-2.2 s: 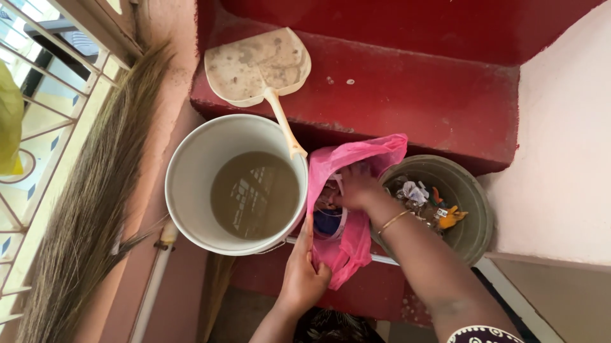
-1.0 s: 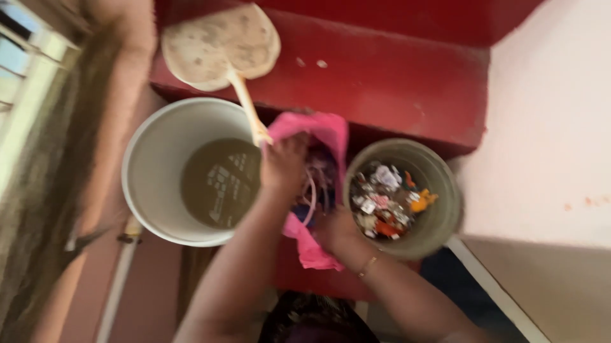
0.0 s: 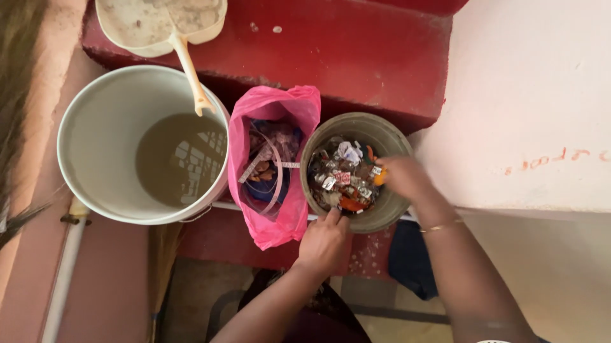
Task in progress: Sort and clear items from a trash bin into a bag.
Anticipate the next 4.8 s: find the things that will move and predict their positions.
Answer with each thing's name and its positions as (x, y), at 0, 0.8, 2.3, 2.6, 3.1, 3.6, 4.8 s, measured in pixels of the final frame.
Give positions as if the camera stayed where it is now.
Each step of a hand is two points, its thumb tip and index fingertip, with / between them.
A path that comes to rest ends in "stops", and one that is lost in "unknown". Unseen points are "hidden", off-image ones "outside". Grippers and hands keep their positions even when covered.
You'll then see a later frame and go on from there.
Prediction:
bunch of foil wrappers and crumpled paper: (347, 165) (347, 165) (324, 171) (330, 173) (344, 175) (343, 176) (327, 170)
left hand: (338, 241)/(341, 231) (326, 237)/(332, 228) (327, 236)/(332, 226) (327, 232)/(332, 224) (333, 220)/(334, 215) (313, 206)/(314, 201) (322, 215)/(317, 209)
right hand: (387, 176)/(378, 160) (362, 156)/(364, 149) (323, 147)/(327, 140) (340, 154)/(338, 154) (371, 183)/(365, 182) (360, 179)/(354, 160) (320, 195)/(343, 155)

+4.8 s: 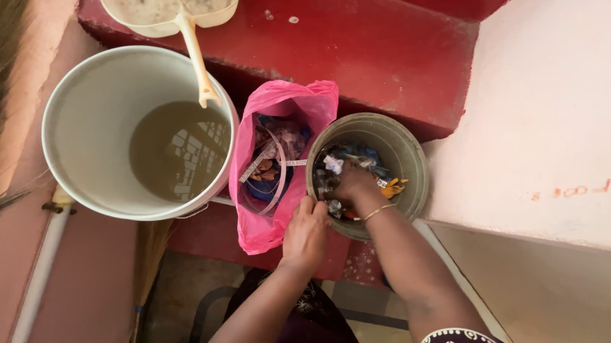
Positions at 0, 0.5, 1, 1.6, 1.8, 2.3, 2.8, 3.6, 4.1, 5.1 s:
pink plastic bag: (276, 164) (276, 164) (276, 164) (288, 172) (285, 175) (283, 177) (283, 164) (286, 174) (282, 165) (282, 165)
bunch of foil wrappers and crumpled paper: (333, 173) (331, 173) (355, 159) (398, 161) (405, 163) (345, 155) (283, 142) (276, 153) stops
left hand: (327, 222)/(322, 216) (326, 224)/(322, 215) (271, 186)/(259, 171) (247, 185)/(251, 140) (246, 187)/(248, 137) (243, 186)/(239, 134) (244, 180)/(239, 128) (236, 180)/(242, 128) (290, 205)/(285, 196) (343, 223)/(318, 200)
right hand: (324, 199)/(351, 159) (335, 197)/(338, 165) (361, 177)/(365, 165) (405, 182)/(403, 159) (419, 190)/(411, 164) (351, 184)/(347, 154) (263, 152)/(273, 148) (262, 164)/(259, 161) (375, 156)/(360, 138) (384, 174)/(380, 172)

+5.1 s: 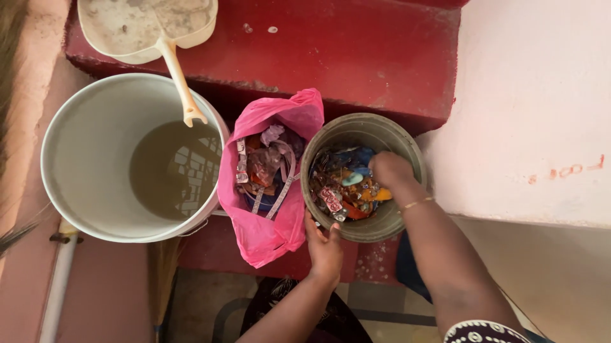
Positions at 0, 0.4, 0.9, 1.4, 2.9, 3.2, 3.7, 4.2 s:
pink plastic bag: (268, 177) (268, 177) (268, 177) (268, 177) (267, 180) (263, 183) (258, 179) (250, 178)
small blue plastic bag: (362, 161) (369, 178) (369, 196) (357, 178) (331, 179) (257, 169) (257, 154) hidden
left hand: (337, 227)/(311, 206) (339, 225)/(312, 203) (341, 226)/(313, 203) (341, 225)/(313, 202) (246, 230)/(227, 199) (236, 226)/(206, 181) (233, 222)/(205, 179) (223, 218)/(208, 171)
right hand: (376, 172)/(373, 170) (381, 175)/(379, 172) (387, 201)/(385, 197) (364, 192)/(362, 165) (354, 172)/(346, 160) (279, 155)/(261, 146) (261, 180)/(260, 162) (245, 171)/(242, 157)

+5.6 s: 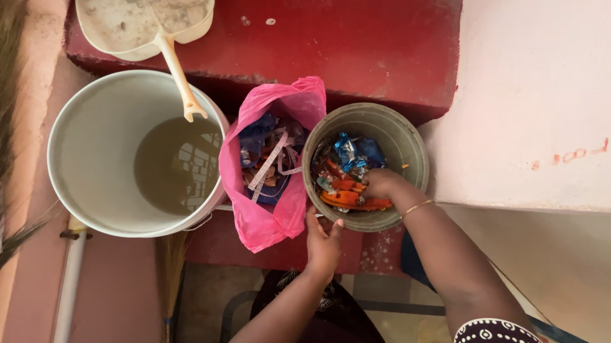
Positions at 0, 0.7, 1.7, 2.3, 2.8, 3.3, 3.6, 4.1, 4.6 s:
orange wrapper: (353, 198) (378, 177) (268, 173) stops
larger crumpled blue plastic bag: (368, 152) (368, 152) (368, 152) (366, 149) (359, 158) (355, 172) (351, 170) (346, 175) (356, 175)
left hand: (341, 223)/(322, 203) (342, 223)/(314, 195) (346, 221)/(316, 193) (344, 218)/(309, 196) stops
right hand: (362, 201)/(365, 186) (387, 185)/(383, 169) (299, 156)/(278, 143) (374, 155)/(368, 144) (372, 163)/(370, 161) (373, 191)/(369, 185) (359, 197)/(358, 183) (336, 168)/(341, 147) (380, 190)/(371, 185)

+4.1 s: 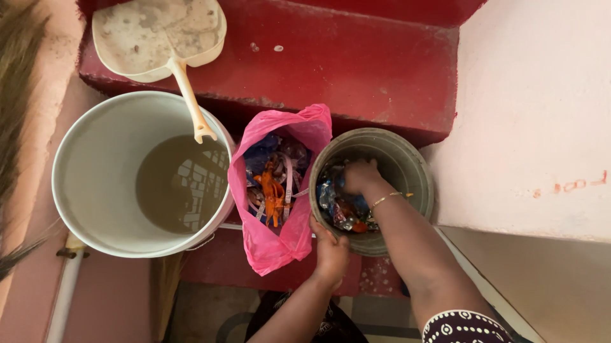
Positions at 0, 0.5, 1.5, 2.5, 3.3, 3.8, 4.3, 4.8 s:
larger crumpled blue plastic bag: (349, 198) (359, 199) (355, 201) (371, 189) (402, 210) (387, 226) (266, 217) (260, 207)
left hand: (345, 242)/(311, 213) (346, 240)/(313, 216) (345, 239)/(312, 213) (346, 240)/(314, 212) (347, 238)/(314, 209) (304, 254)/(305, 234) (250, 235)/(234, 195) (246, 237)/(221, 195)
right hand: (340, 190)/(345, 170) (383, 215)/(374, 209) (358, 197)/(352, 197) (395, 194)/(392, 189) (444, 185)/(432, 180) (436, 184)/(421, 176) (328, 161)/(306, 154) (293, 171)/(283, 160)

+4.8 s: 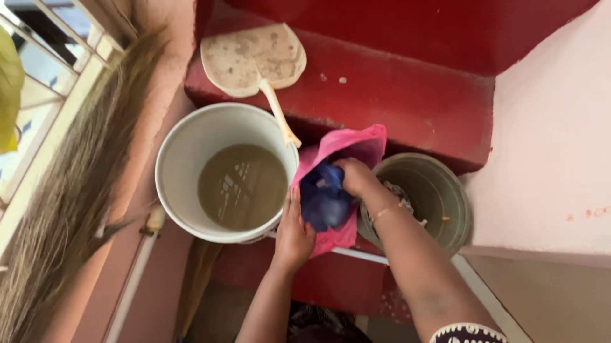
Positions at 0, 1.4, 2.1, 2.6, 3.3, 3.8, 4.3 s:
pink plastic bag: (332, 191) (329, 196) (337, 204) (337, 202) (350, 173) (354, 185) (341, 189)
larger crumpled blue plastic bag: (325, 198) (315, 208) (322, 214) (349, 208) stops
left hand: (306, 224)/(293, 185) (301, 221)/(300, 180) (314, 225)/(314, 180) (360, 177)/(360, 179) (374, 116)/(387, 97) (337, 197)/(339, 183) (336, 206)/(334, 181)
right hand: (342, 177)/(335, 166) (324, 214)/(315, 209) (333, 227)/(322, 227) (403, 230)/(394, 220) (430, 238)/(426, 226) (404, 215)/(400, 204) (402, 200)/(396, 187)

